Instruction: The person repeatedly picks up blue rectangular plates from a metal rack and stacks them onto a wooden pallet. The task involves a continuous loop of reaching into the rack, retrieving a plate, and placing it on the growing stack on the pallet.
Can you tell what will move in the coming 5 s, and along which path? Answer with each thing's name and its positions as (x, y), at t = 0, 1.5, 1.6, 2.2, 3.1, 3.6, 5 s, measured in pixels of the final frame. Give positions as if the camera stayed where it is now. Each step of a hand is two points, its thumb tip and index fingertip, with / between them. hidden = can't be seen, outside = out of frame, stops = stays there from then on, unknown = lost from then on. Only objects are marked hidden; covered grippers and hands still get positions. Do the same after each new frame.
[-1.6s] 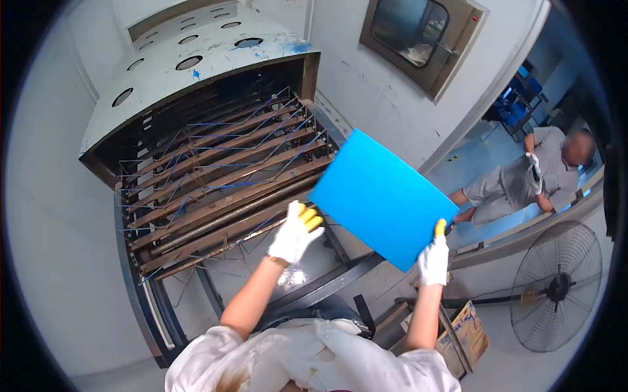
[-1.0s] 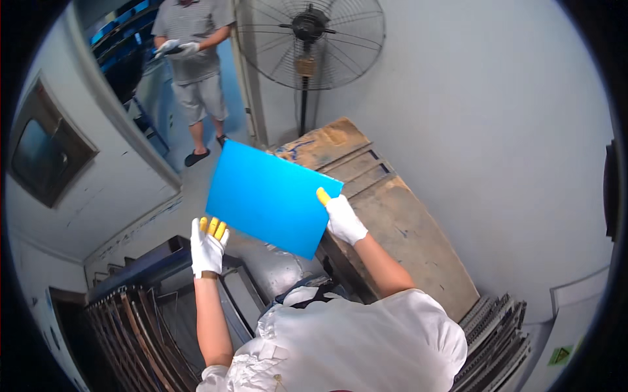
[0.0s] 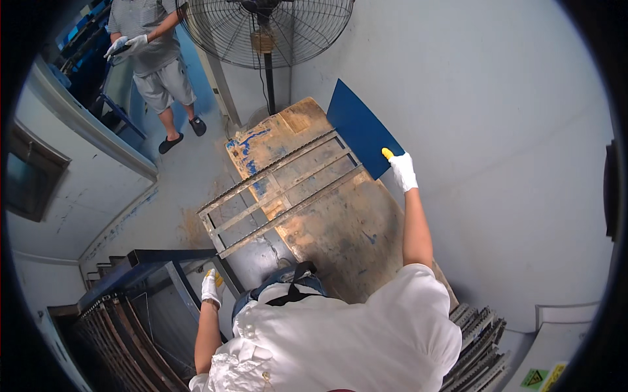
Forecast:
blue rectangular plate: (363, 128) (325, 150) stops
blue rectangular plate: hidden (89, 350) (89, 350) (89, 350) (94, 353) (100, 352) (167, 237)
left hand: (212, 271)/(214, 270) (214, 333)/(221, 329) (212, 338)/(220, 333) (217, 366)/(217, 362) (228, 364)/(228, 360) (219, 360)/(220, 356) (219, 328)/(220, 326)
right hand: (384, 152)/(387, 154) (225, 236)/(223, 236) (210, 245)/(208, 244) (152, 336)/(155, 335) (102, 346)/(104, 349) (119, 346)/(115, 340) (222, 247)/(227, 248)

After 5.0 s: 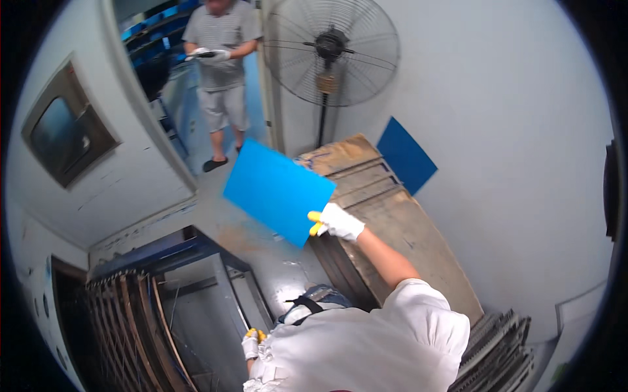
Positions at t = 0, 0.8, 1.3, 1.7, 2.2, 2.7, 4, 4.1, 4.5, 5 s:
blue rectangular plate: (279, 192) (407, 159) stops
blue rectangular plate: hidden hidden hidden (85, 332) (85, 332) (85, 332) (135, 335) (141, 332) (163, 296) (312, 209)
left hand: (256, 332)/(257, 330) (271, 314)/(271, 311) (280, 310)/(282, 308) (263, 336)/(264, 332) (256, 375)/(258, 372) (233, 368)/(241, 364) (100, 333)/(97, 335) (104, 328)/(106, 334) (137, 314)/(119, 306) (262, 213)/(250, 192)
right hand: (312, 218)/(313, 222) (415, 200)/(419, 200) (316, 245)/(313, 246) (260, 288)/(257, 289) (200, 322)/(200, 324) (160, 330)/(162, 333) (157, 337)/(165, 342) (163, 332)/(171, 337) (219, 279)/(214, 266) (358, 234)/(359, 225)

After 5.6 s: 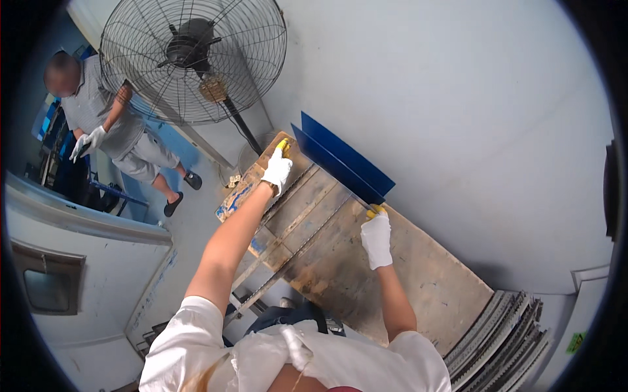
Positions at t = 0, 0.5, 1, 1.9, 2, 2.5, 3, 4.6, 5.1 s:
blue rectangular plate: outside outside outside outside outside outside outside (326, 209) (299, 241)
left hand: (286, 162)/(284, 143) (296, 163)/(286, 149) (236, 345)/(233, 339) outside outside outside outside (263, 358)/(263, 354) (260, 378)/(260, 372)
right hand: (371, 219)/(372, 208) (375, 212)/(377, 214) (289, 313)/(286, 312) outside outside outside outside (375, 237)/(378, 228) (256, 348)/(256, 348)

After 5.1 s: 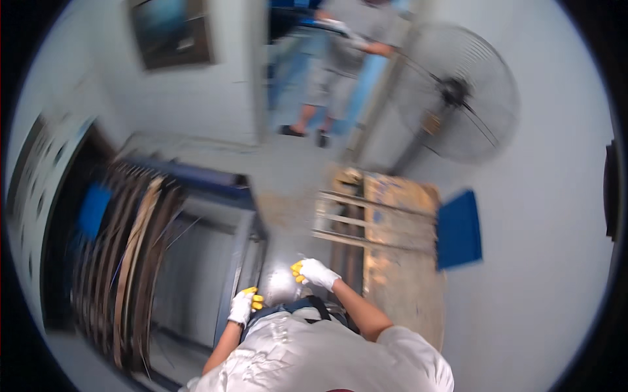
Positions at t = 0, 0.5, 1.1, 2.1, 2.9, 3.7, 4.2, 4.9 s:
blue rectangular plate: (93, 211) (93, 211) (98, 209) (358, 187) (460, 229) (434, 260) stops
blue rectangular plate: hidden (57, 293) (57, 293) (57, 293) (57, 293) (57, 293) (57, 293) (94, 340)
left hand: (252, 293)/(256, 290) (202, 323)/(210, 321) (187, 333)/(191, 331) (222, 290)/(226, 292) (280, 297)/(280, 298) (211, 343)/(220, 346) (181, 375)/(186, 372) (66, 327)/(63, 321)
right hand: (298, 269)/(294, 270) (183, 269)/(185, 268) (112, 213)/(112, 217) (368, 221)/(366, 225) (449, 268)/(447, 274) (207, 294)/(209, 294) (96, 331)/(98, 333) (124, 349)/(127, 354)

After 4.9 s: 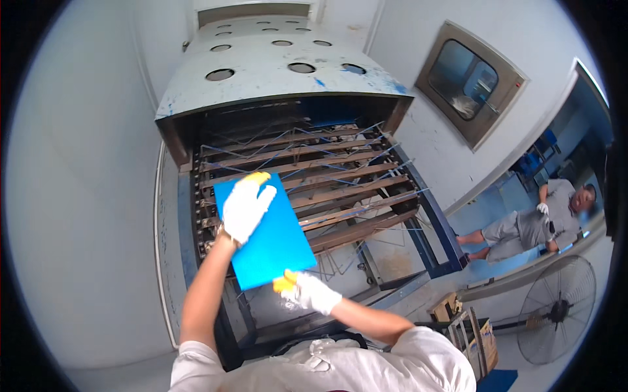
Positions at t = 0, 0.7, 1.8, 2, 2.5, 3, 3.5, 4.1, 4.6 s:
blue rectangular plate: (265, 230) (440, 285) (495, 381) stops
blue rectangular plate: (332, 120) (332, 120) (332, 120) (332, 120) (332, 120) (332, 120) (332, 120) (344, 137) (413, 194)
left hand: (270, 194)/(263, 181) (434, 257)/(435, 240) (497, 361)/(501, 358) (494, 358)/(499, 353) (430, 303)/(429, 297) (354, 304)/(353, 298) (338, 292)/(339, 291) (306, 305)/(307, 305) (323, 290)/(324, 290)
right hand: (288, 271)/(279, 274) (425, 324)/(424, 326) outside outside (439, 363)/(439, 361) (417, 332)/(418, 325) (400, 220)/(393, 214) (351, 164)/(354, 158) (411, 239)/(406, 234)

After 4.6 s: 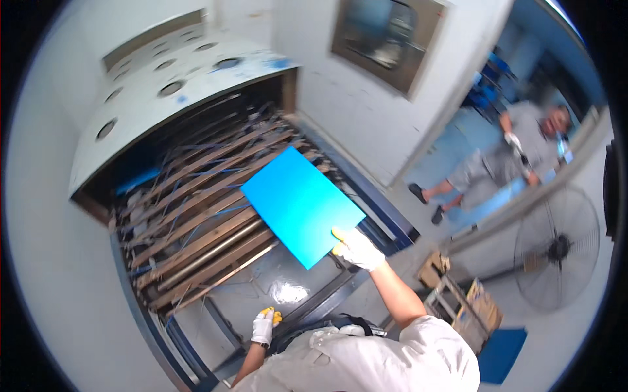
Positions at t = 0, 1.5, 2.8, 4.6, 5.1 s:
blue rectangular plate: (302, 206) (508, 351) stops
blue rectangular plate: (137, 179) (137, 179) (137, 179) (312, 263) (467, 333)
left hand: (271, 311)/(274, 310) (373, 347)/(372, 346) (228, 359)/(235, 359) (296, 251)/(301, 227) (487, 303)/(497, 290)
right hand: (337, 245)/(332, 238) (476, 374)/(470, 378) (195, 327)/(194, 324) (344, 336)/(348, 331) (467, 371)/(466, 372)

